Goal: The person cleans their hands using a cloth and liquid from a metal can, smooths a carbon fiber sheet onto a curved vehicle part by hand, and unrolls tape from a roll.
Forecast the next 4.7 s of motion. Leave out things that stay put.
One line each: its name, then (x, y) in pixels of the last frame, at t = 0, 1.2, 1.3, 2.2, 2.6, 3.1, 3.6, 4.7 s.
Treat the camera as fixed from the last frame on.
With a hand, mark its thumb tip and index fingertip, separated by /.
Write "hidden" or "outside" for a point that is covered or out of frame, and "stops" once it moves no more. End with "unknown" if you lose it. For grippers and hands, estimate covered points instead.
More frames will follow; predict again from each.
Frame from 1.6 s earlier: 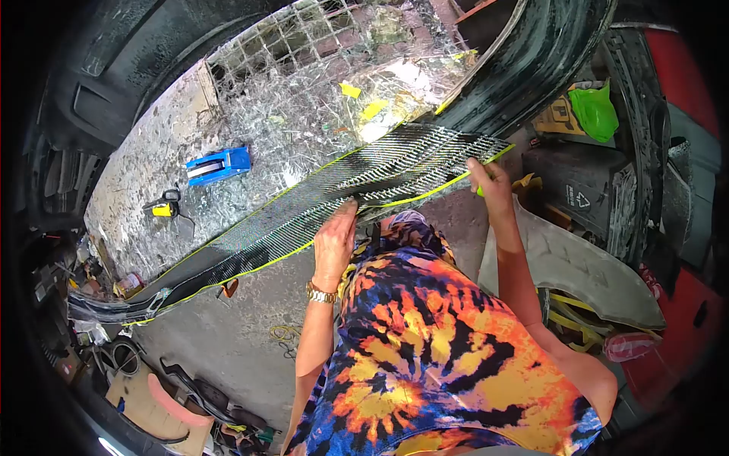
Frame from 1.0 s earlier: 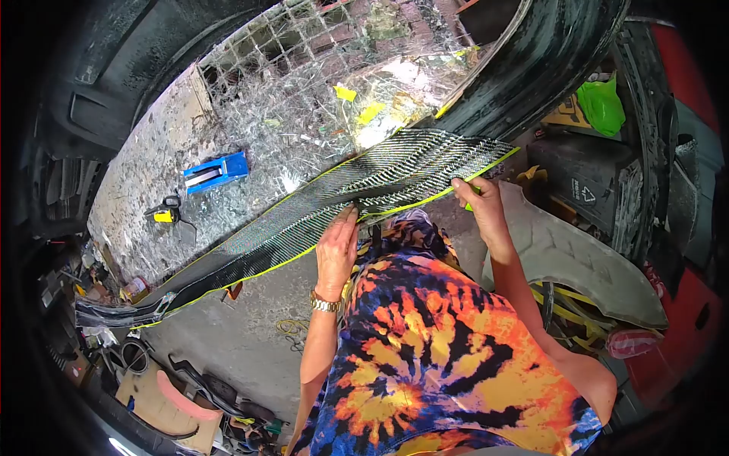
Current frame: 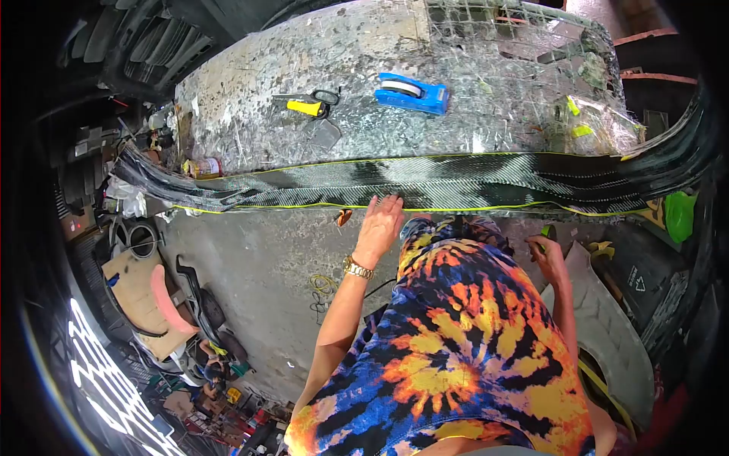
neon yellow tape roll: (544, 237) (480, 250) (470, 255) (461, 292) (472, 322) (429, 353) (403, 378) (393, 309)
left hand: (402, 216)/(401, 199) (312, 228)/(305, 211) (312, 232)/(307, 224) (454, 322)/(446, 309) (459, 331)/(457, 315) (413, 351)/(419, 341) (383, 371)/(383, 368) (304, 330)/(297, 324)
right hand: (531, 243)/(528, 241) (477, 257)/(476, 243) (463, 259)/(463, 239) (485, 285)/(472, 275) (488, 321)/(485, 308) (434, 364)/(431, 355) (408, 393)/(401, 383) (377, 335)/(371, 324)

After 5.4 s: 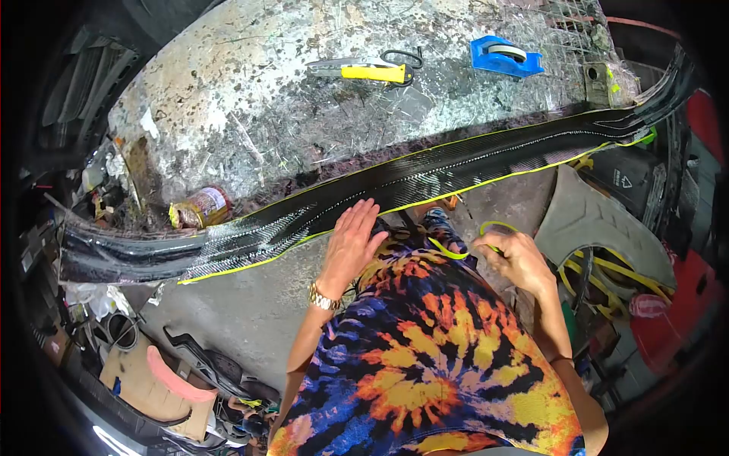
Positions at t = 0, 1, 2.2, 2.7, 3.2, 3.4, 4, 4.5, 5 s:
neon yellow tape roll: (498, 237) (477, 213) (468, 208) (467, 209) (472, 205) (485, 217) (528, 245) (531, 262) (531, 278)
left hand: (384, 231)/(376, 206) (343, 221)/(353, 198) (316, 232)/(314, 214) (310, 240)/(305, 230) (471, 424)/(503, 415) outside (596, 395)/(618, 386) (410, 289)/(403, 284) (408, 284)/(400, 281)
right hand: (482, 248)/(477, 241) (468, 226)/(465, 220) (458, 221)/(453, 216) (459, 228)/(447, 207) (467, 226)/(453, 205) (479, 234)/(468, 214) (518, 256)/(516, 240) (531, 270)/(528, 257) (530, 282)/(527, 268)

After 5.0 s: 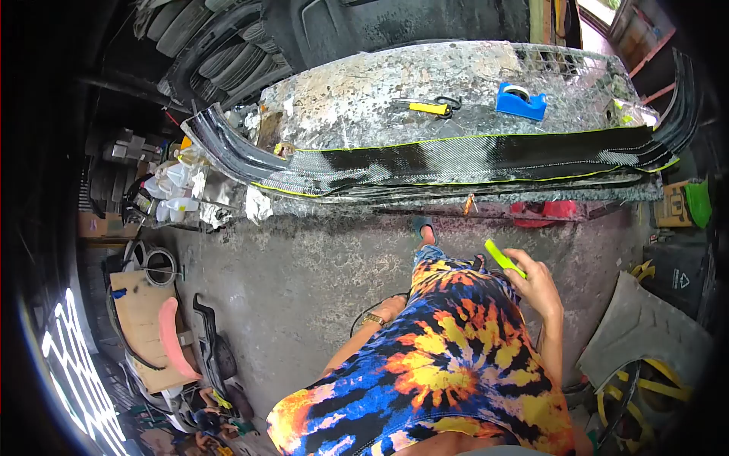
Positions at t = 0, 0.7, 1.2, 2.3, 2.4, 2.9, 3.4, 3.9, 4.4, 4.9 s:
neon yellow tape roll: (513, 269) (484, 252) (442, 257) (382, 215) (382, 215) (441, 207) (458, 178) (550, 82) (546, 99) (546, 99)
left hand: (407, 308)/(402, 305) (407, 285)/(400, 284) (396, 224)/(415, 220) (355, 177)/(354, 180) (357, 179)/(356, 182) (394, 182)/(393, 189) (447, 158)/(444, 150) (416, 152)/(418, 152) (448, 180)/(447, 183) (423, 194)/(419, 187)
right hand: (511, 273)/(508, 254) (480, 259)/(474, 237) (434, 262)/(426, 230) (376, 209)/(376, 207) (376, 210)/(377, 206) (435, 216)/(438, 208) (472, 190)/(463, 182) (548, 94)/(551, 92) (564, 106)/(564, 103) (537, 193)/(536, 177)

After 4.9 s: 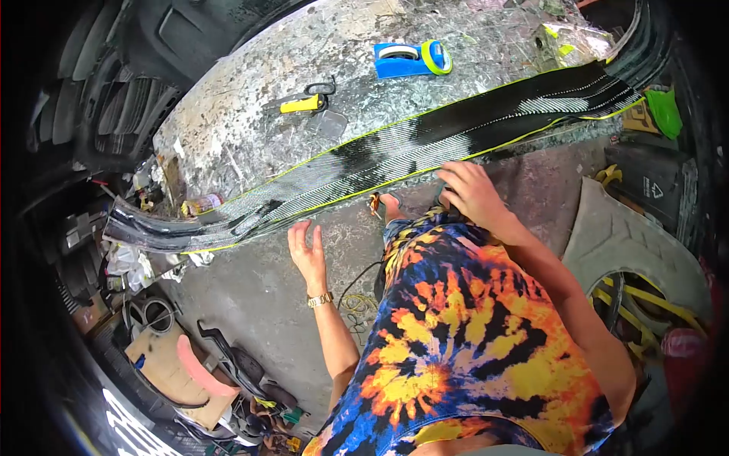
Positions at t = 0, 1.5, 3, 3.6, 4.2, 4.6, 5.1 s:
left hand: (319, 228)/(311, 221) (364, 191)/(363, 184) (386, 188)/(390, 178) (388, 197)/(396, 178) (382, 200)/(388, 182) (374, 202)/(381, 185) (365, 208)/(372, 189)
right hand: (447, 193)/(442, 174) (431, 166)/(434, 162) (430, 188)/(412, 164) (426, 182)/(411, 166) (430, 180)/(420, 165) (430, 176)/(423, 165) (437, 172)/(430, 165)

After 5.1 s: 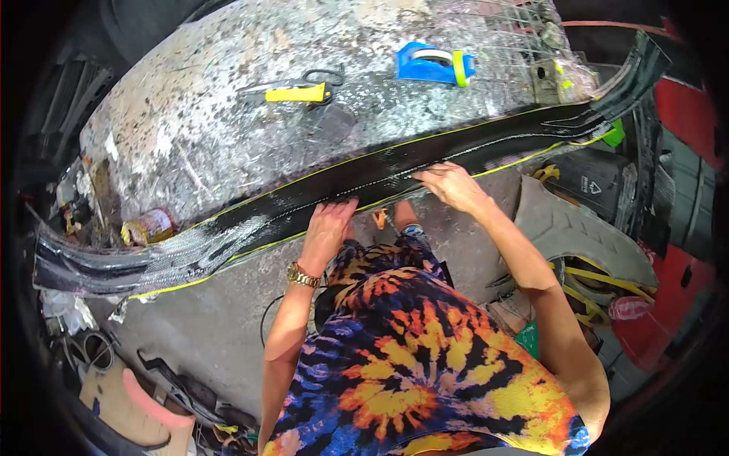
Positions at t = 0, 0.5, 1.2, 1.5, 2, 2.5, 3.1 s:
neon yellow tape roll: (462, 68) (462, 68) (462, 68) (470, 70) (505, 59) (458, 169) (398, 204)
left hand: (346, 221)/(355, 200) (319, 230)/(323, 212) (327, 243)/(324, 228) (360, 253)/(356, 239) (410, 246)/(405, 229) (443, 199)/(430, 166) (350, 227)/(355, 223)
right hand: (427, 184)/(418, 175) (428, 183)/(420, 174) (486, 99)/(494, 86) (468, 97)/(481, 78) (513, 89)/(512, 76) (485, 186)/(462, 164) (447, 186)/(425, 173)

